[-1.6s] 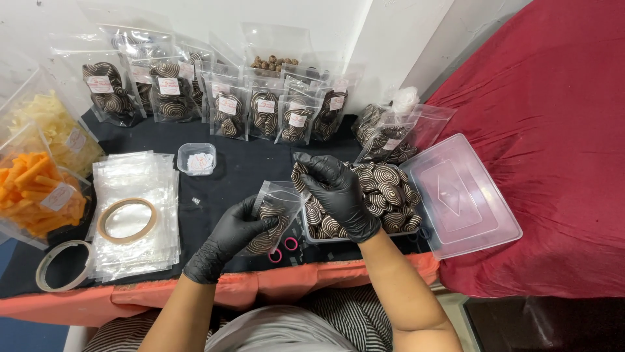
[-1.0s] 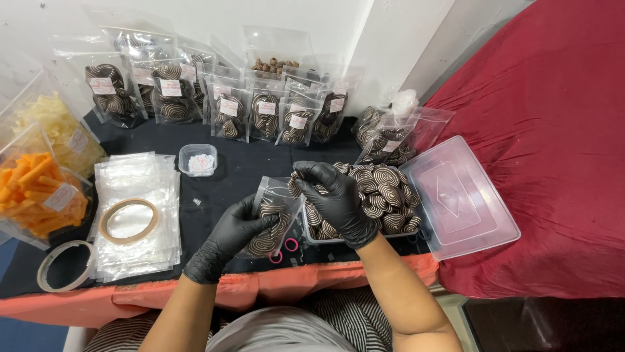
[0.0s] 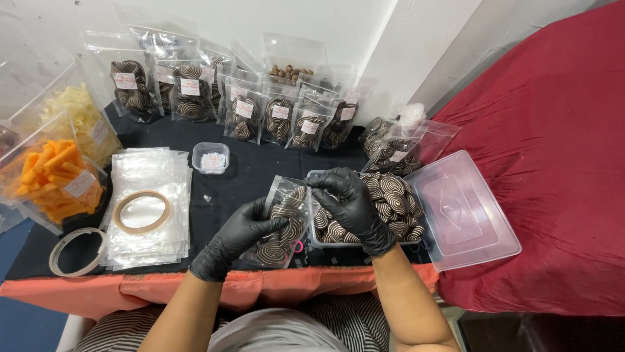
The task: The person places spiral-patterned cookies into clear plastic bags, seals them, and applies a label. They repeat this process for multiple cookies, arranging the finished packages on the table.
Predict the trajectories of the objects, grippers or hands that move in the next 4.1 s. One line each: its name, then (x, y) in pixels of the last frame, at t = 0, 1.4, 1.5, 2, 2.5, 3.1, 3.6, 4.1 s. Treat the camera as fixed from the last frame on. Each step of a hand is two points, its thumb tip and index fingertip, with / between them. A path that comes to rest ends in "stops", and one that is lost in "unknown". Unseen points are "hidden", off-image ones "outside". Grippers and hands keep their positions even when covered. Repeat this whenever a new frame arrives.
clear zip bag of spiral cookies: (281, 223) (280, 235) (281, 235) (281, 236) (281, 235) (282, 240) stops
left hand: (292, 222)/(292, 207) (296, 239)/(297, 221) (296, 237)/(298, 218) (296, 242)/(298, 218) (296, 244)/(296, 217) (299, 251)/(301, 220) (299, 252)/(300, 221) (299, 247)/(297, 216)
right hand: (311, 189)/(310, 183) (319, 228)/(321, 220) (319, 228)/(321, 219) (318, 223)/(318, 218) (310, 218)/(311, 212) (312, 230)/(312, 222) (316, 227)/(312, 221) (317, 226)/(316, 222)

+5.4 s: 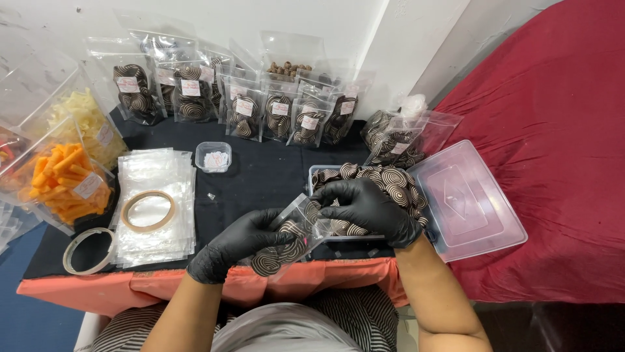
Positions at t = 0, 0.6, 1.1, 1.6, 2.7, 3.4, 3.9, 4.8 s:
clear zip bag of spiral cookies: (287, 238) (287, 240) (287, 250) (285, 244) (284, 249) (277, 235) (282, 228) (281, 254)
left hand: (299, 242)/(304, 224) (296, 240)/(302, 222) (297, 247)/(300, 236) (299, 240)/(301, 231) (290, 214)/(292, 226) (280, 195)/(290, 199) (293, 212)/(287, 198) (294, 237)/(298, 214)
right hand: (318, 214)/(314, 203) (315, 216)/(313, 212) (302, 229)/(295, 218) (311, 216)/(308, 210) (299, 218)/(296, 213) (296, 219)/(295, 202) (290, 210)/(295, 184) (306, 215)/(294, 215)

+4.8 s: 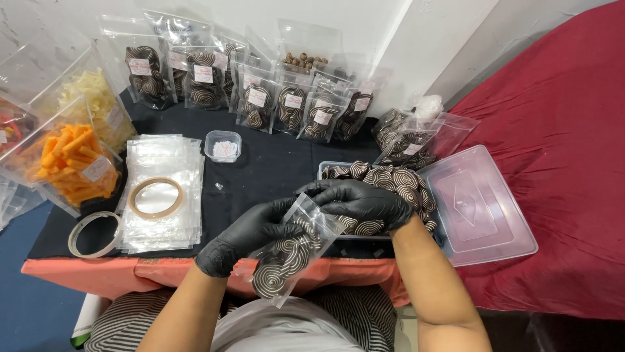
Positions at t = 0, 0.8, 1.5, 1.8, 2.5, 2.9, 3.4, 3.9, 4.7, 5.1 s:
clear zip bag of spiral cookies: (291, 249) (287, 249) (280, 260) (276, 260) (282, 234) (277, 231) (274, 227) (267, 226) (271, 222) (276, 221)
left hand: (305, 233)/(309, 209) (301, 234)/(309, 218) (296, 235)/(295, 233) (291, 214)/(295, 222) (283, 194)/(280, 189) (270, 196)/(267, 188) (265, 194)/(264, 191) (265, 194)/(264, 189) (265, 189)/(261, 186) (276, 198)/(271, 189)
right hand: (319, 211)/(307, 211) (308, 224)/(304, 215) (293, 241)/(288, 233) (294, 227)/(287, 222) (284, 197)/(291, 169) (283, 200)/(285, 191) (284, 195)/(284, 190) (278, 195)/(281, 188) (291, 194)/(295, 188) (293, 194)/(298, 190)

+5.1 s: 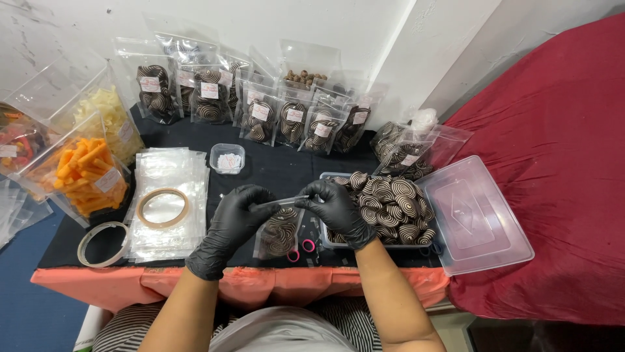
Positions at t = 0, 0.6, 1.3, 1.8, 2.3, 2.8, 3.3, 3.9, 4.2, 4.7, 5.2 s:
clear zip bag of spiral cookies: (279, 228) (277, 226) (279, 231) (288, 195) (285, 173) stops
small white paper label: hidden hidden hidden hidden hidden hidden hidden hidden hidden (251, 157) (277, 207)
left hand: (278, 207)/(274, 198) (275, 204)/(271, 206) (263, 193)/(249, 203) (257, 190)/(257, 197) (268, 216)/(265, 212) (268, 222)/(267, 216) (268, 222)/(269, 216) (268, 223)/(270, 216) (268, 223)/(270, 217) (266, 220)/(267, 216) (267, 215)/(262, 203)
right hand: (295, 203)/(299, 199) (297, 202)/(299, 199) (294, 207)/(292, 200) (311, 172)/(312, 176) (307, 155)/(306, 159) (290, 153)/(292, 154) (231, 169)/(225, 152) (235, 164)/(220, 151) (233, 164)/(221, 155) (256, 155)/(247, 149) (272, 204)/(255, 192)

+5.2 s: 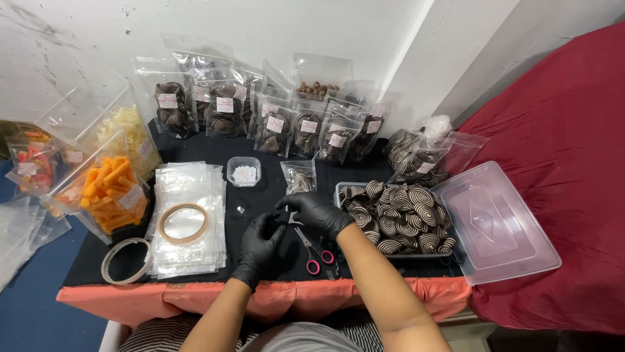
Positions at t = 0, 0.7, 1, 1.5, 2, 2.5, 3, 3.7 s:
small white paper label: (295, 218) (281, 221) (272, 225) stops
tape roll with brown core: (184, 224) (184, 224) (184, 224) (184, 224) (182, 224) (192, 217) (209, 215) (228, 212)
left hand: (285, 226)/(280, 215) (262, 219)/(260, 209) (270, 227)/(268, 213) (195, 224)/(188, 215) (198, 234)/(189, 227) (207, 225)/(201, 226) (252, 221)/(249, 218) (252, 219)/(248, 220)
right hand: (290, 216)/(274, 204) (286, 219)/(283, 214) (277, 222)/(275, 219) (261, 210)/(257, 205) (243, 217)/(245, 213) (259, 209)/(260, 208) (283, 227)/(286, 227) (282, 226)/(288, 230)

